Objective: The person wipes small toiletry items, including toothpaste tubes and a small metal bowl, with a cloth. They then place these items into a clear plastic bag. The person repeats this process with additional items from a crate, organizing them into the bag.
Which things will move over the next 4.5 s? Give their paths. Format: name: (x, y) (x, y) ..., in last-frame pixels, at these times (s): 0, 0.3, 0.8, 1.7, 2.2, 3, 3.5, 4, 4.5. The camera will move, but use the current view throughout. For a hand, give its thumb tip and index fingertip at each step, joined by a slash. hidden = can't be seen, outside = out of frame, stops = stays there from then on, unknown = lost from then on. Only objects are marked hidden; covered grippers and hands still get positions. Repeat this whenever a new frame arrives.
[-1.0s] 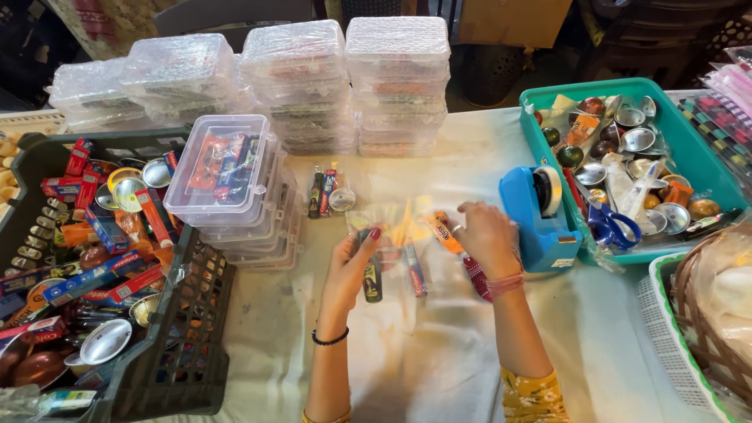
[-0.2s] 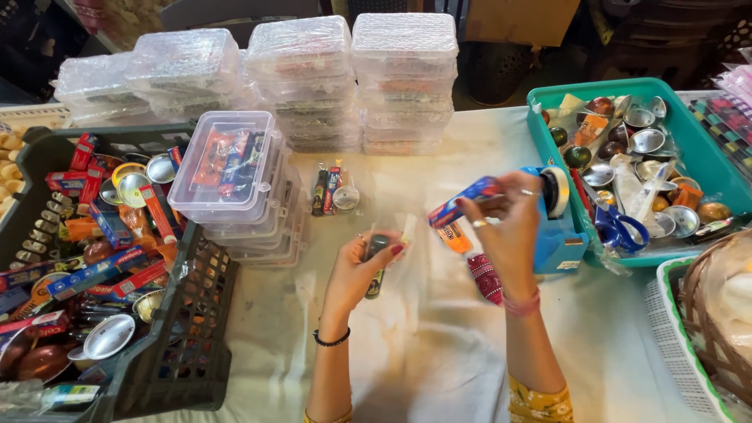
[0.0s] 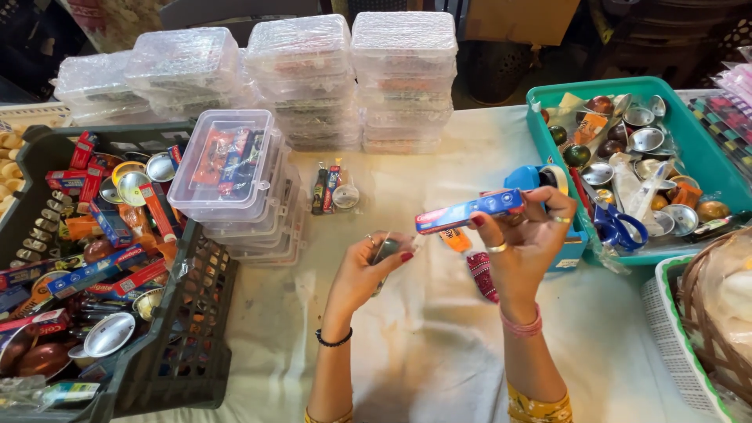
red and blue Colgate toothpaste box: (469, 211) (450, 217) (455, 223) (379, 266) (397, 280) (399, 288) (414, 288) (423, 286) (408, 284)
small orange tube: (456, 240) (456, 240) (456, 240) (456, 240) (441, 203) (436, 255) (449, 268) (444, 234) (447, 243)
clear plastic bag: (390, 251) (396, 254) (399, 267) (382, 247) (401, 259) (406, 271) (409, 275) (412, 269) (412, 264)
small dark bottle with green label: (381, 264) (386, 267) (387, 288) (360, 275) (378, 284) (384, 279) (381, 281) (390, 288) (392, 288)
left hand: (403, 256)/(406, 242) (409, 261)/(411, 246) (405, 259)/(419, 247) (376, 238)/(384, 234) (401, 249)/(407, 246) (410, 268)/(421, 256) (399, 262)/(416, 250) (395, 249)/(413, 246) (398, 245)/(415, 250)
right hand: (476, 214)/(529, 194) (452, 224)/(501, 199) (455, 215)/(487, 191) (450, 216)/(460, 204) (447, 214)/(448, 199) (457, 250)/(439, 241) (454, 246)/(447, 246) (464, 220)/(455, 214) (472, 230)/(459, 222)

